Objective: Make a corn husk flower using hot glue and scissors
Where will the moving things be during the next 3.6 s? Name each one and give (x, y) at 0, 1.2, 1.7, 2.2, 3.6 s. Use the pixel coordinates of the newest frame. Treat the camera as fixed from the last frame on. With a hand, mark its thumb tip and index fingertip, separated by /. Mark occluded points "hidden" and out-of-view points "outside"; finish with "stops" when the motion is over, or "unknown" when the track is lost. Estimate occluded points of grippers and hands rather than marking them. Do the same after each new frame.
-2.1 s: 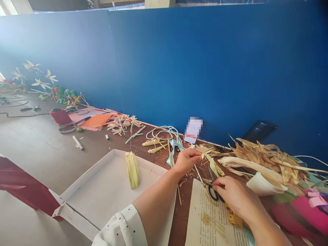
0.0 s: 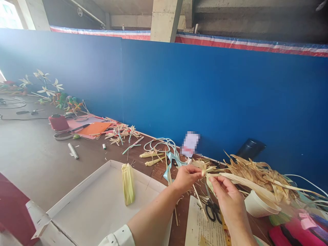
corn husk flower: (206, 174) (206, 175) (206, 173) (208, 175) (210, 178)
left hand: (207, 174)/(205, 174) (207, 176)/(203, 176) (206, 174)/(204, 174) (209, 177)/(207, 176) (210, 181)/(209, 180)
right hand: (211, 177)/(211, 178) (212, 182)/(209, 179) (216, 179)/(216, 179) (217, 177)/(217, 175) (217, 178)/(217, 176)

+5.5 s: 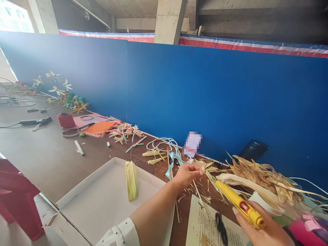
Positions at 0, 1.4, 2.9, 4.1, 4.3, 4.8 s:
corn husk flower: (206, 171) (199, 164) stops
left hand: (206, 173)/(204, 173) (201, 166)/(199, 167) stops

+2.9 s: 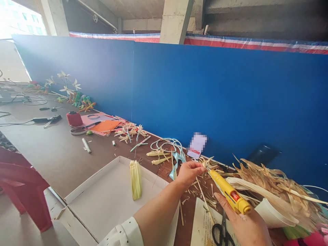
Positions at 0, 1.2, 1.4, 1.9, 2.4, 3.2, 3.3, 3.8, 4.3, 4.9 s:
yellow hot glue gun: (229, 191) (232, 191) (231, 191) (233, 191) (234, 193) (236, 194) (235, 193) (234, 194) (236, 194) (241, 196)
right hand: (222, 198)/(219, 194) (232, 204)/(221, 195) (232, 205)/(220, 195) (234, 205)/(220, 195) (238, 208)/(221, 195) (239, 209)/(223, 195) (239, 209)/(223, 194) (232, 206)/(223, 196) (237, 206)/(224, 195) (238, 210)/(226, 197)

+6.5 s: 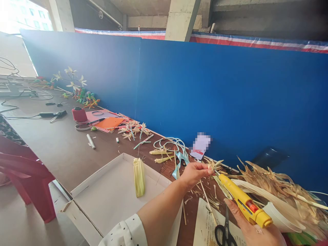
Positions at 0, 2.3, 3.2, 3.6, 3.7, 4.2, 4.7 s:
corn husk flower: (214, 169) (220, 178) (215, 173) (216, 175) (216, 173) (218, 174) (220, 178)
yellow hot glue gun: (243, 200) hidden hidden (244, 239) stops
left hand: (214, 171)/(213, 172) (220, 181)/(219, 182) (215, 174)/(214, 174) (217, 176)/(214, 176) (217, 175)/(215, 176) (220, 177)/(217, 177) (220, 180)/(219, 179)

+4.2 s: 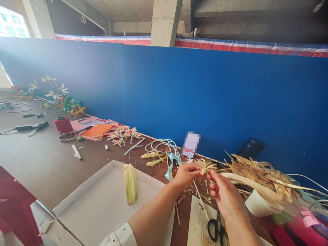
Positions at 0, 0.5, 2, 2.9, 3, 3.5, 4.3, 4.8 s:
corn husk flower: (205, 169) (207, 173) (210, 176) stops
left hand: (206, 172)/(205, 173) (207, 175)/(207, 175) (207, 177)/(208, 176) (206, 176)/(208, 175) (206, 175)/(208, 175) (209, 179)/(208, 178) stops
right hand: (210, 171)/(208, 171) (212, 172)/(211, 174) (212, 175)/(212, 176) (213, 175)/(213, 172) (212, 176)/(213, 172) (217, 173)/(215, 173) (215, 174)/(216, 177) (215, 174)/(217, 176)

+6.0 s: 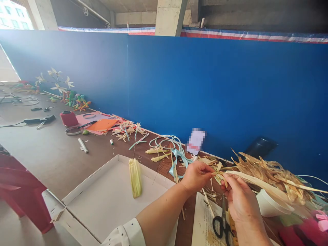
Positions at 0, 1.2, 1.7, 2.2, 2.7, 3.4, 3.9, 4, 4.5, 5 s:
corn husk flower: (218, 174) (217, 174) (218, 174) (218, 173) (215, 172) (214, 169) stops
left hand: (216, 174)/(215, 173) (214, 175)/(216, 172) (215, 176)/(217, 173) (214, 174)/(216, 173) (212, 173)/(215, 172) (210, 171)/(212, 171) stops
right hand: (223, 172)/(225, 175) (221, 172)/(222, 173) (222, 173)/(224, 175) (225, 173)/(222, 171) (222, 176)/(221, 175) (218, 174)/(215, 174) (213, 176)/(211, 173) (214, 176)/(212, 174) (216, 176)/(215, 175) (213, 173)/(210, 172)

